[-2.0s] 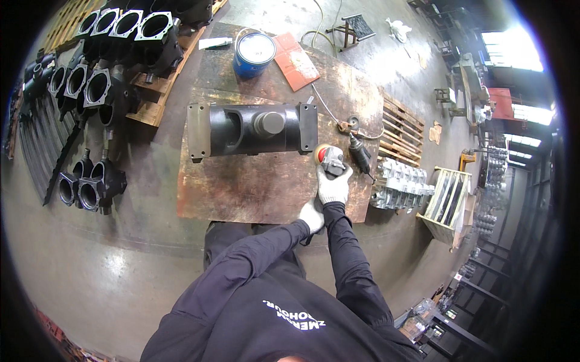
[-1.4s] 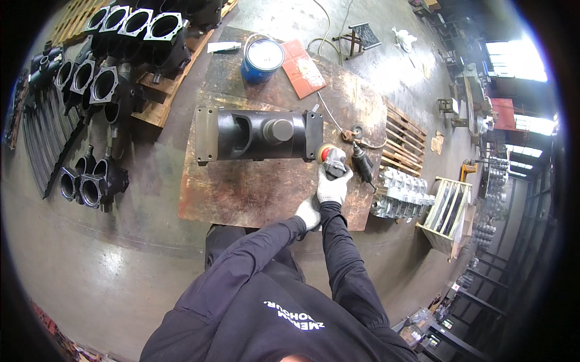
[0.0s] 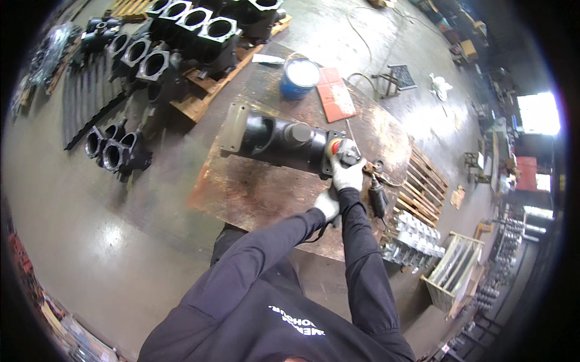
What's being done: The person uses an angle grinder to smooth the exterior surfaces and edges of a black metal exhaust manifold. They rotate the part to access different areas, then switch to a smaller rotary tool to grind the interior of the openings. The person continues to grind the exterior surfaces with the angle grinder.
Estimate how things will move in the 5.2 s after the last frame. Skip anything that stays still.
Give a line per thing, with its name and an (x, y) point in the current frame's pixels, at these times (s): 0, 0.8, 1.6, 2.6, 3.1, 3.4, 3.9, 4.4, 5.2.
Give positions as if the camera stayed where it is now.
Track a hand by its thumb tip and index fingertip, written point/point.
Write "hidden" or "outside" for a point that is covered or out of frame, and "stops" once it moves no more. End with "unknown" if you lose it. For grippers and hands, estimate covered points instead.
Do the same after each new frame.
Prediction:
angle grinder with red cup brush: (343, 161) (274, 216) (240, 161) (240, 153) (233, 146) (235, 134) (233, 153) (233, 153) (224, 163)
left hand: (346, 203)/(343, 191) (264, 257)/(261, 237) (232, 205)/(236, 196) (215, 191)/(222, 186) (208, 179)/(217, 176) (209, 169)/(218, 167) (210, 186)/(219, 184) (207, 189)/(214, 186) (197, 196)/(204, 194)
right hand: (334, 159)/(361, 160) (258, 211)/(289, 209) (223, 152)/(255, 155) (229, 132)/(256, 146) (223, 131)/(250, 144) (223, 123)/(252, 134) (221, 135)/(251, 147) (222, 140)/(249, 153) (213, 147)/(239, 162)

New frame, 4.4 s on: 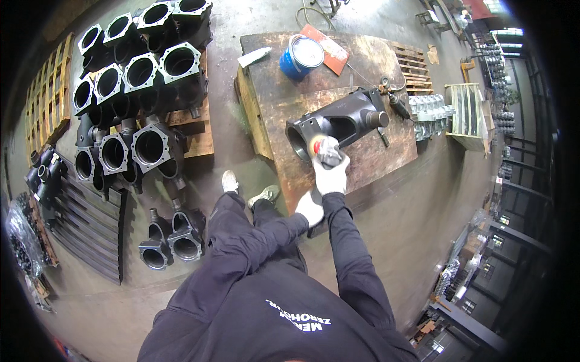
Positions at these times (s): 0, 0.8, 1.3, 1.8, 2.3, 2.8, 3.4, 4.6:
angle grinder with red cup brush: (325, 160) (325, 172) (329, 164) (333, 178) (333, 176) (330, 175) (328, 182) (327, 181)
left hand: (328, 199)/(324, 192) (323, 210)/(321, 203) (328, 203)/(324, 195) (327, 216)/(318, 208) (324, 213)/(317, 206) (324, 216)/(315, 207) (320, 220)/(316, 212) (319, 218)/(316, 209)
right hand: (315, 159)/(340, 152) (314, 169)/(339, 163) (318, 161)/(343, 155) (322, 173)/(346, 171) (324, 170)/(348, 169) (322, 172)/(346, 172) (318, 179)/(343, 178) (317, 177)/(341, 175)

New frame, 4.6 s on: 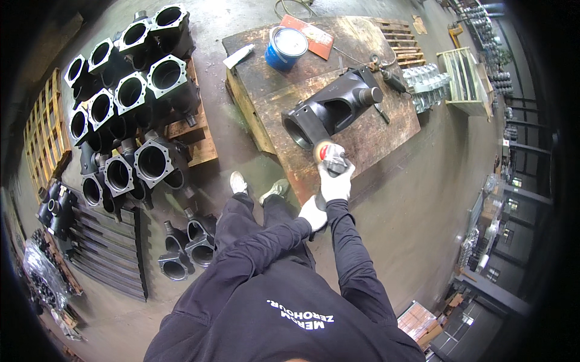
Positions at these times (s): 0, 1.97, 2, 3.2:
angle grinder with red cup brush: (332, 167) (394, 118) (394, 116) (385, 100)
left hand: (330, 205)/(325, 196) (391, 165)/(380, 148) (391, 162)/(380, 147) (392, 135)/(381, 130)
right hand: (320, 164)/(345, 158) (387, 118)/(409, 112) (386, 117)/(407, 109) (381, 101)/(397, 89)

